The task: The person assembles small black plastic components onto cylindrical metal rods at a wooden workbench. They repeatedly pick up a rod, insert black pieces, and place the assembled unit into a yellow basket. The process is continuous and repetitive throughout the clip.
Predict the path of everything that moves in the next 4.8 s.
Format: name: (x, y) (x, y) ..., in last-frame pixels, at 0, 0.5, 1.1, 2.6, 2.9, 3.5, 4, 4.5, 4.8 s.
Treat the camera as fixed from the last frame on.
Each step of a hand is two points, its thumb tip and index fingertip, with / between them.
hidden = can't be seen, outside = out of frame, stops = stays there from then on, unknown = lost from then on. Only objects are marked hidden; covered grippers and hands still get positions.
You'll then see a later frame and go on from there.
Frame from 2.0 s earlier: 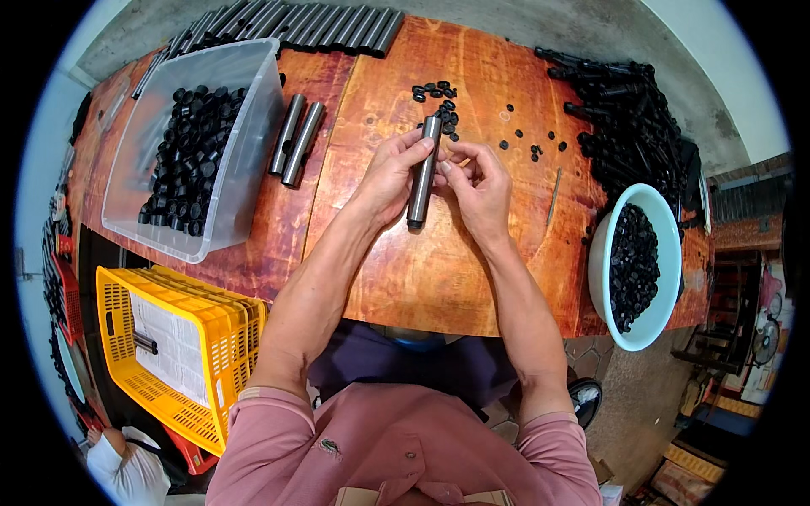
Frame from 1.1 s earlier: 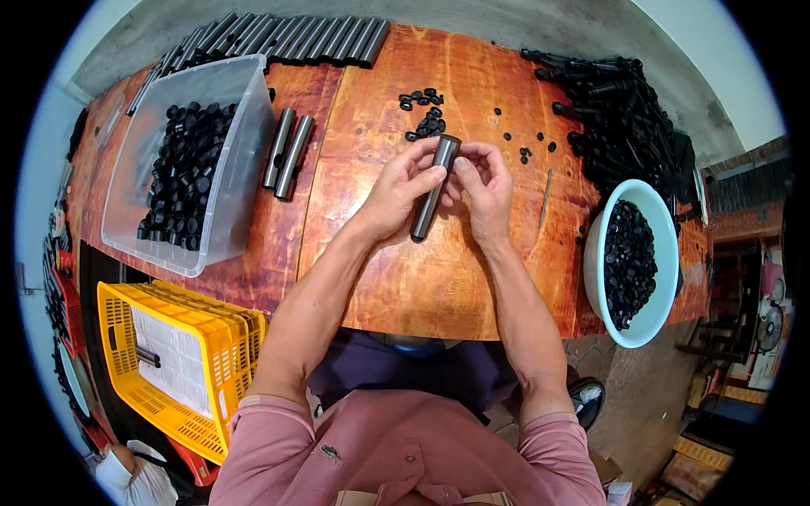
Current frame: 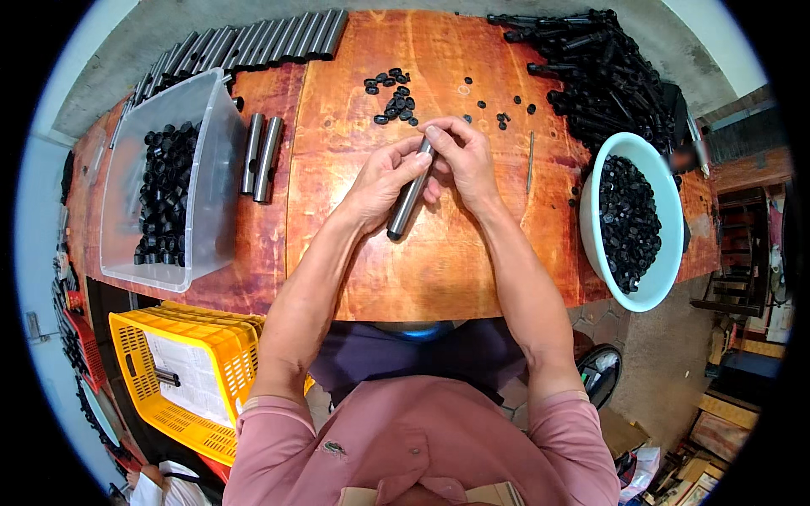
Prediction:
metal tube with black end cap: (413, 187) (397, 191) (400, 164) (390, 178) (390, 181) (399, 187) (402, 186) (336, 216) (329, 266)
left hand: (429, 154)/(443, 156) (426, 161)/(430, 152) (416, 176)/(419, 140) (403, 197)/(400, 167) (402, 196)/(403, 165) (408, 197)/(404, 164) (407, 200)/(405, 169) (305, 207)/(338, 199) (292, 271)/(323, 264)
right hand: (430, 130)/(423, 135) (426, 140)/(419, 139) (430, 157)/(423, 143) (433, 173)/(423, 155) (404, 114)/(413, 110) (403, 116)/(415, 94) (402, 115)/(418, 94) (434, 111)/(443, 104) (451, 103)/(459, 94)

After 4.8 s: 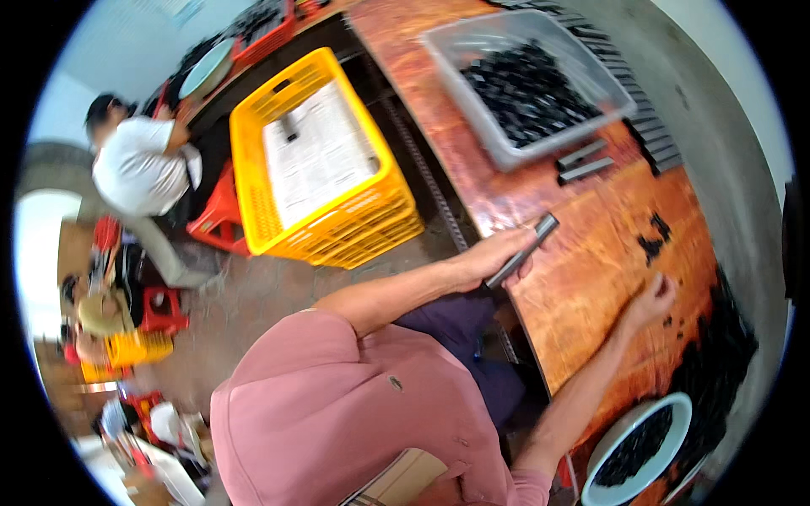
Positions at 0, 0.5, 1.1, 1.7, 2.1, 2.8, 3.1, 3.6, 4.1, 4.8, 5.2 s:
metal tube with black end cap: (521, 253) (362, 174) (370, 184) (374, 182) (372, 184) (367, 170) hidden hidden hidden hidden hidden
metal tube with oval hole: (586, 171) (586, 171) (586, 171) (586, 171) (586, 171) (586, 171) (586, 171) (581, 161) (597, 183) (640, 229) (635, 220)
left hand: (534, 232)/(539, 251) (360, 158)/(371, 162) (373, 183)/(367, 190) (375, 181)/(366, 177) (366, 177)/(368, 165) (342, 131)/(339, 128) (467, 242)/(471, 242) (572, 176)/(567, 163) (590, 191)/(595, 170) (635, 241)/(647, 229) (641, 212)/(648, 225)
right hand: (659, 273)/(665, 275) (664, 274)/(669, 273) (662, 277)/(665, 276) (660, 278)/(663, 278) (657, 280)/(662, 279) (650, 278)/(652, 279) (648, 274)/(652, 274) (643, 266)/(646, 264) (644, 268)/(648, 266) (651, 273)/(655, 273) (694, 304)/(700, 307)

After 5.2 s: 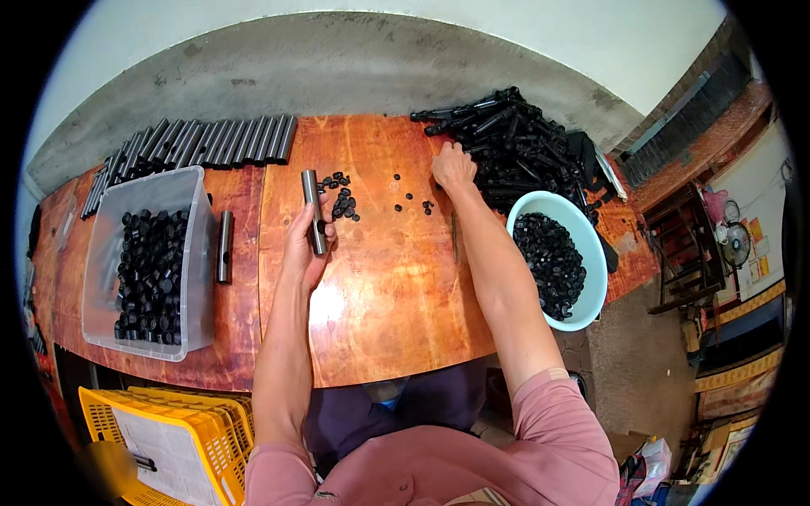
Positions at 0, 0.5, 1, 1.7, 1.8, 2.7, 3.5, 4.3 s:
metal tube with oval hole: (314, 213) (324, 221) (334, 230) (328, 225) (337, 228) (313, 216) (305, 219) (277, 219)
long black plastic insert: hidden (415, 163) (364, 245) (364, 221) (382, 206) (378, 219) (353, 246) (331, 260)
left hand: (308, 203)/(326, 197) (317, 210)/(328, 205) (362, 237)/(359, 214) (324, 206)/(341, 207) (326, 209)/(343, 210) (291, 201)/(312, 190) (299, 204)/(308, 191) (254, 210)/(275, 198)
right hand: (438, 158)/(446, 152) (404, 162)/(411, 146) (354, 196)/(363, 195) (367, 243)/(368, 230) (381, 231)/(382, 220) (380, 229)/(373, 234) (366, 244)/(350, 252) (346, 276)/(347, 266)

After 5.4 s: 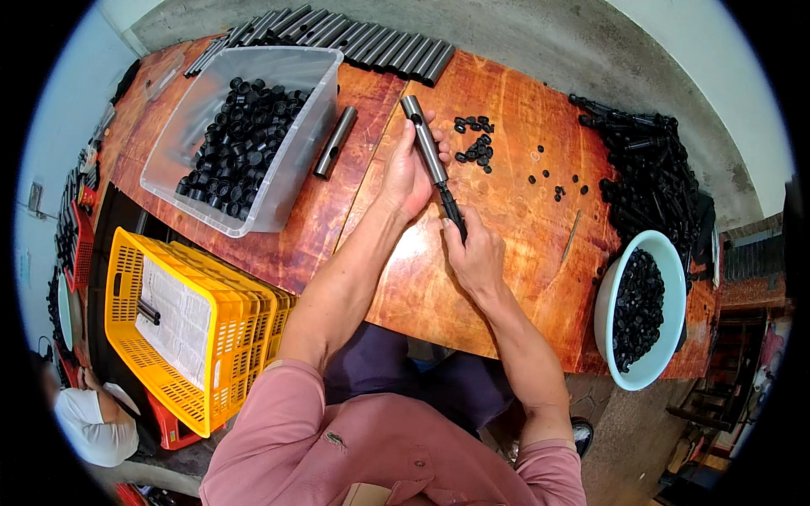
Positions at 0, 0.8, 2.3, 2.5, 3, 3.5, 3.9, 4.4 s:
metal tube with oval hole: (425, 140) (450, 131) (542, 176) (540, 177) (539, 177) (534, 176) (446, 120) (422, 163)
long black plastic insert: (453, 213) (465, 206) (489, 240) (486, 239) (483, 238) (478, 240) (475, 201) (453, 225)
left hand: (406, 120)/(434, 116) (446, 135)/(458, 140) (515, 213)/(526, 222) (508, 207)/(522, 219) (505, 208)/(518, 222) (503, 191)/(516, 210) (436, 123)/(461, 131) (386, 126)/(416, 136)
right hand: (449, 221)/(454, 216) (461, 212)/(467, 207) (541, 182)/(529, 182) (538, 183)/(527, 183) (537, 183)/(524, 185) (532, 185)/(517, 183) (464, 213)/(466, 200) (460, 229)/(484, 186)

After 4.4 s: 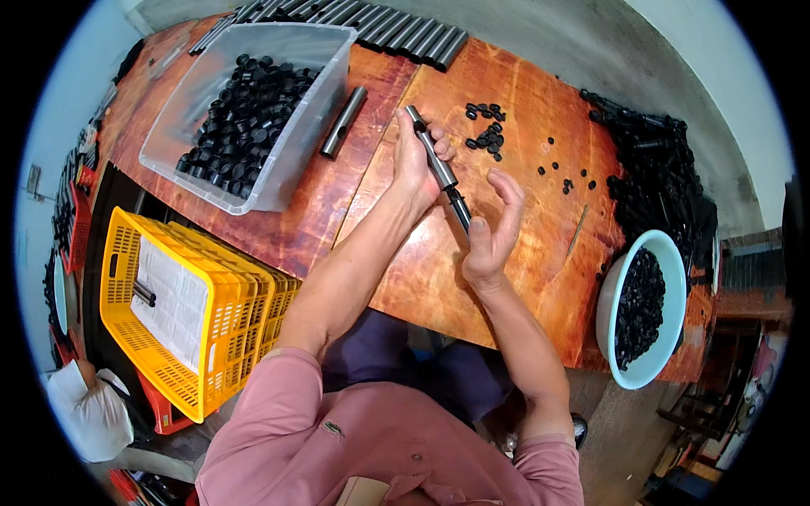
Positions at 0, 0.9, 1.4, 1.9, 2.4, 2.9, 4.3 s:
metal tube with oval hole: (430, 148) (467, 169) (477, 175) (472, 177) (442, 149) hidden (478, 191)
long black plastic insert: (461, 213) (482, 219) (493, 226) (495, 226) (474, 189) (472, 189) (490, 240)
left hand: (395, 109)/(426, 120) (443, 124)/(465, 139) (467, 136)/(476, 146) (476, 138)/(469, 146) (418, 116)/(435, 121) unknown
right hand: (470, 216)/(495, 174) (533, 189)/(517, 170) (540, 186)/(513, 171) (541, 186)/(514, 172) (481, 186)/(476, 183) (475, 192)/(475, 187) (544, 189)/(516, 178)

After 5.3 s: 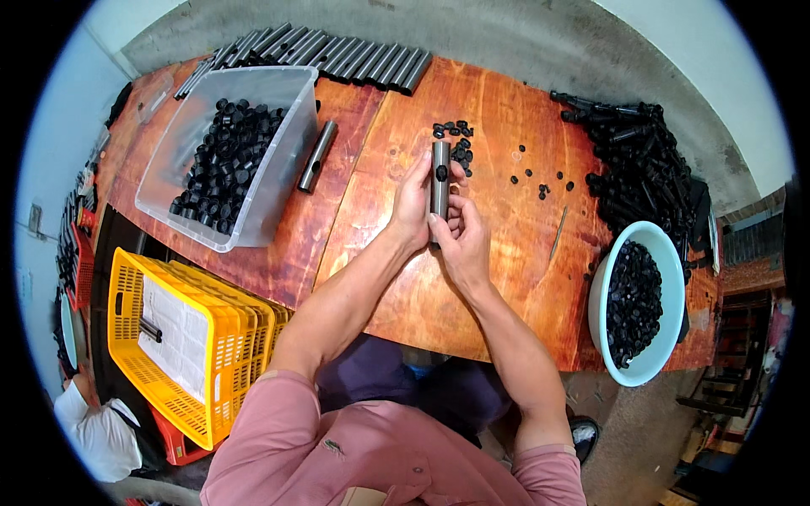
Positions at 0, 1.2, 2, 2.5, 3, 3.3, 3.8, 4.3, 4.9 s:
metal tube with oval hole: (440, 190) (472, 183) (431, 193) (427, 204) (428, 214) (432, 217) (438, 217) (462, 191) (421, 174)
round black plastic end cap: hidden hidden (407, 160) (398, 168) (402, 179) (405, 183) (419, 180) hidden hidden
left hand: (423, 151)/(450, 144) (243, 182)/(248, 166) (400, 159)/(404, 142) (393, 174)/(400, 157) (402, 160)/(434, 161) (410, 163)/(439, 165) (423, 164)/(452, 179) (439, 151)/(465, 159) (406, 140)/(429, 139)
right hand: (432, 217)/(441, 204) (454, 198)/(463, 183) (438, 219)/(446, 191) (428, 227)/(441, 198) (426, 233)/(447, 210) (428, 236)/(448, 211) (438, 236)/(431, 223) (459, 203)/(454, 207) (471, 182)/(477, 175)

